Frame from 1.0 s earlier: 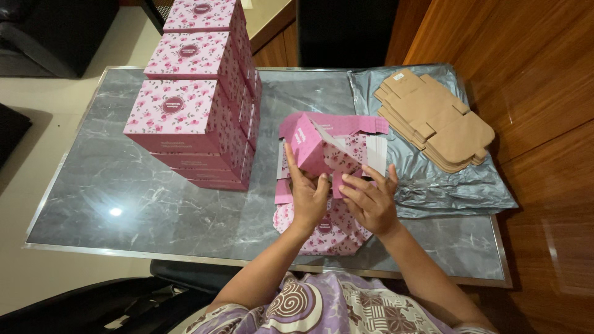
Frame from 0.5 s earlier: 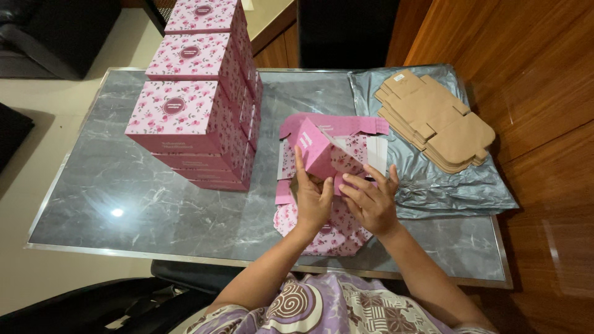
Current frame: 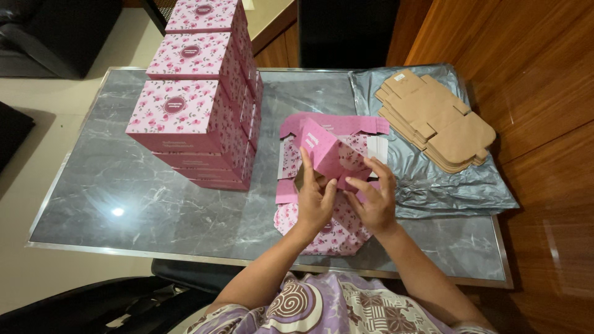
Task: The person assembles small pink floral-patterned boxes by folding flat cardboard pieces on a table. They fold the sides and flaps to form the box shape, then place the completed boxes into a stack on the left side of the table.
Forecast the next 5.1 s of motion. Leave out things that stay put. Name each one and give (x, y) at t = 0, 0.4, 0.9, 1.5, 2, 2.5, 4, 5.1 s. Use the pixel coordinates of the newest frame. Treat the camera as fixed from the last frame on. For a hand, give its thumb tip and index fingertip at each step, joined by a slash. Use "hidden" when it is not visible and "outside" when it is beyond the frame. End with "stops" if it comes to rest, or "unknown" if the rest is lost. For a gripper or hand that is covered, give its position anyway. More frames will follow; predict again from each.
pink floral cardboard box: (330, 160) (334, 156) (336, 158) (345, 171) (345, 175) (332, 162) (329, 158) (326, 176)
left hand: (334, 181)/(298, 150) (334, 181)/(306, 152) (344, 187)/(352, 186) (294, 166)/(296, 148) (310, 187)/(313, 183) (320, 192)/(322, 184) (320, 193)/(323, 185) (302, 193)/(304, 193)
right hand: (344, 191)/(350, 180) (346, 190)/(353, 185) (350, 190)/(366, 178) (383, 177)/(379, 168) (394, 162)/(395, 154) (353, 188)/(356, 174) (347, 186)/(345, 176) (365, 167)/(365, 148)

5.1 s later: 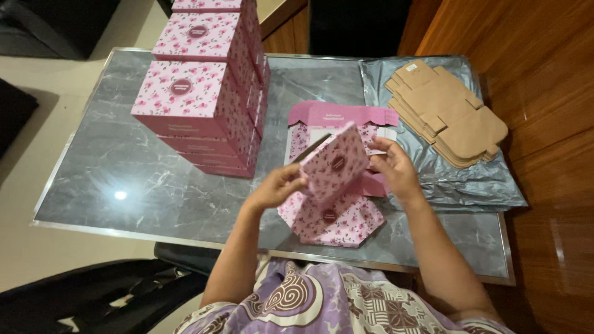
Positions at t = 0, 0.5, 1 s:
pink floral cardboard box: (332, 165) (321, 170) (319, 168)
left hand: (307, 182)/(309, 182) (281, 161)/(276, 156) (294, 165)/(285, 149)
right hand: (372, 157)/(372, 138) (349, 185)/(356, 146) (345, 174)/(357, 141)

